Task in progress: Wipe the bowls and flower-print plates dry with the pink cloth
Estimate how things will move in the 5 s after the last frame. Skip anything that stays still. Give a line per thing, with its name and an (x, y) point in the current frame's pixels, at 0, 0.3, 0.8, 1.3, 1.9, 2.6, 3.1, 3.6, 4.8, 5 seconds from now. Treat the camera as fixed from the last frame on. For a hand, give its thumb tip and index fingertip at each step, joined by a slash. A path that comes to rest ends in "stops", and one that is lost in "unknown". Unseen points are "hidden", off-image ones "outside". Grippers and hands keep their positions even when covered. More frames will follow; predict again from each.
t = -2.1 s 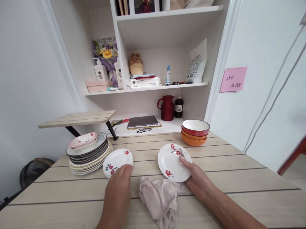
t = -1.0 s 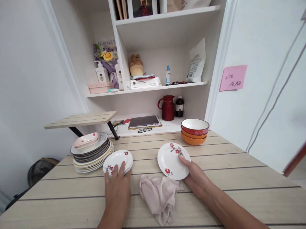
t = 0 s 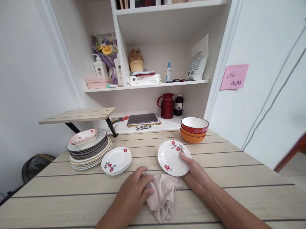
white plate with red flower print: (174, 158) (174, 158) (174, 159) (173, 159) (173, 160) (170, 161) (184, 153) (185, 153) (183, 152) (181, 154)
pink cloth: (163, 195) (161, 192) (158, 196) (148, 178) (142, 186) (157, 168) (166, 180) hidden (160, 180) (160, 180)
left hand: (148, 188)/(154, 179) (149, 184)/(151, 187) (147, 182)/(150, 187) (134, 174)/(139, 175) (127, 170)/(129, 171) (149, 146)/(147, 147) (130, 170)/(132, 160) unknown
right hand: (178, 153)/(173, 151) (178, 153)/(174, 151) (177, 153)/(173, 151) (177, 153)/(172, 152) (177, 153)/(173, 152) (175, 154)/(168, 154) (190, 150)/(188, 147) (190, 149)/(189, 147) (188, 149)/(186, 147) (187, 150)/(185, 148)

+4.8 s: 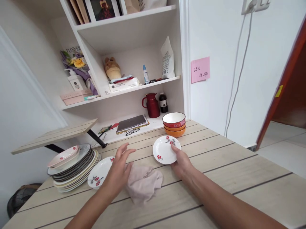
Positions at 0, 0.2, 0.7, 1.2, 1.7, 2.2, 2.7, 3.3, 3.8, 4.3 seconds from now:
white plate with red flower print: (167, 149) (166, 152) (163, 153) (156, 160) (157, 160) (154, 163) (146, 161) (153, 170) (147, 165) (149, 167)
pink cloth: (144, 183) (144, 183) (144, 185) (128, 160) (150, 157) (150, 160) (143, 158) (152, 164) (146, 161) (148, 158)
left hand: (130, 162)/(136, 154) (125, 166)/(129, 162) (134, 190)/(128, 173) (128, 165)/(125, 167) (148, 175)/(152, 167) (145, 174)/(153, 166) (149, 175)/(154, 167) (153, 183)/(161, 177) (152, 181)/(160, 172) (153, 186)/(157, 169)
right hand: (170, 145)/(170, 144) (169, 147)/(168, 145) (167, 148)/(165, 147) (160, 152)/(156, 152) (160, 151)/(153, 152) (157, 151)/(150, 154) (153, 159)/(143, 158) (159, 148)/(148, 160) (155, 154)/(145, 161) (157, 151)/(145, 160)

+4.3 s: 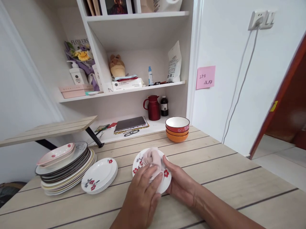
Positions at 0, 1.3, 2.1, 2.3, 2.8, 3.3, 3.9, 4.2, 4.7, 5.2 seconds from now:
white plate with red flower print: (152, 172) (152, 174) (150, 175) (152, 170) (150, 174) (151, 173) (155, 165) (148, 178) (152, 172) (153, 171)
pink cloth: (153, 162) (148, 161) (148, 161) (145, 159) (149, 163) (154, 166) (156, 165) (149, 164) (156, 167) (150, 166)
left hand: (157, 194)/(162, 175) (151, 178)/(158, 170) (149, 176)/(155, 167) (146, 175)/(153, 166) (150, 179)/(157, 168) (154, 185)/(164, 175) (155, 185)/(164, 175) (151, 178)/(157, 166) (155, 184)/(163, 174) (153, 181)/(155, 163)
right hand: (161, 155)/(148, 164) (160, 158)/(148, 159) (159, 158)/(146, 161) (162, 155)/(148, 158) (159, 158)/(146, 161) (161, 157)/(146, 163) (165, 153)/(151, 160) (159, 159)/(144, 164) (164, 155)/(148, 161) (161, 158)/(151, 157)

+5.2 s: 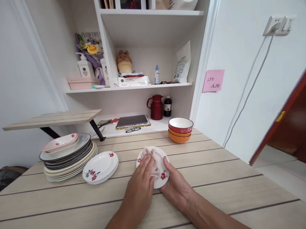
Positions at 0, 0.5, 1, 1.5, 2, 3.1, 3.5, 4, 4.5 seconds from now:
pink cloth: (151, 162) (147, 157) (152, 162) (156, 167) (143, 160) (147, 162) (149, 163) (149, 164) (161, 174)
left hand: (152, 178)/(156, 160) (146, 171)/(153, 157) (155, 182)/(166, 168) (155, 182)/(161, 163) (138, 167)/(144, 159) (157, 187)/(171, 175) (152, 173)/(144, 152) (145, 169)/(143, 161) (150, 190)/(163, 167)
right hand: (163, 156)/(152, 154) (161, 157)/(146, 157) (162, 157)/(148, 158) (165, 154)/(150, 155) (159, 158)/(147, 158) (166, 153)/(150, 160) (167, 152)/(150, 152) (168, 151)/(153, 151) (162, 157)/(149, 159)

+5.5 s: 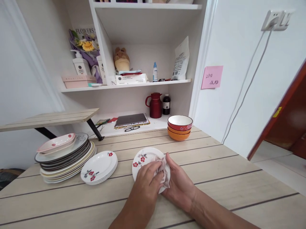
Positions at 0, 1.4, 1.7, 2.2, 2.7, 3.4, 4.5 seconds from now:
pink cloth: (163, 174) (165, 175) (142, 163) (147, 166) (165, 179) (155, 171) (146, 167)
left hand: (159, 180)/(166, 174) (162, 183)/(168, 176) (140, 167)/(145, 160) (147, 170)/(152, 163) (162, 184)/(168, 177) (151, 175)/(159, 168) (145, 166)/(146, 162)
right hand: (164, 153)/(153, 160) (163, 153)/(153, 160) (162, 154)/(148, 155) (160, 156)/(147, 159) (163, 155)/(153, 160) (161, 156)/(149, 159) (162, 154)/(152, 153)

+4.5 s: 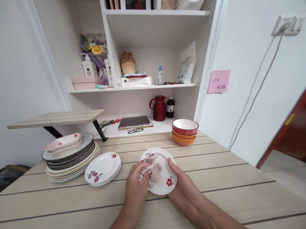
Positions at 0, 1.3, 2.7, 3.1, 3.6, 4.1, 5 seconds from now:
pink cloth: (151, 170) (153, 170) (153, 171) (154, 171) (155, 170) (155, 170) (167, 181)
left hand: (150, 170)/(151, 166) (149, 172)/(152, 161) (150, 176)/(157, 170) (149, 176)/(157, 169) (150, 174)/(151, 157) (147, 174)/(157, 165) (164, 186)/(171, 180)
right hand: (167, 158)/(157, 156) (168, 160)/(153, 158) (169, 159)/(154, 160) (169, 159)/(154, 160) (170, 158)/(153, 158) (170, 158)/(153, 158) (172, 158)/(156, 166)

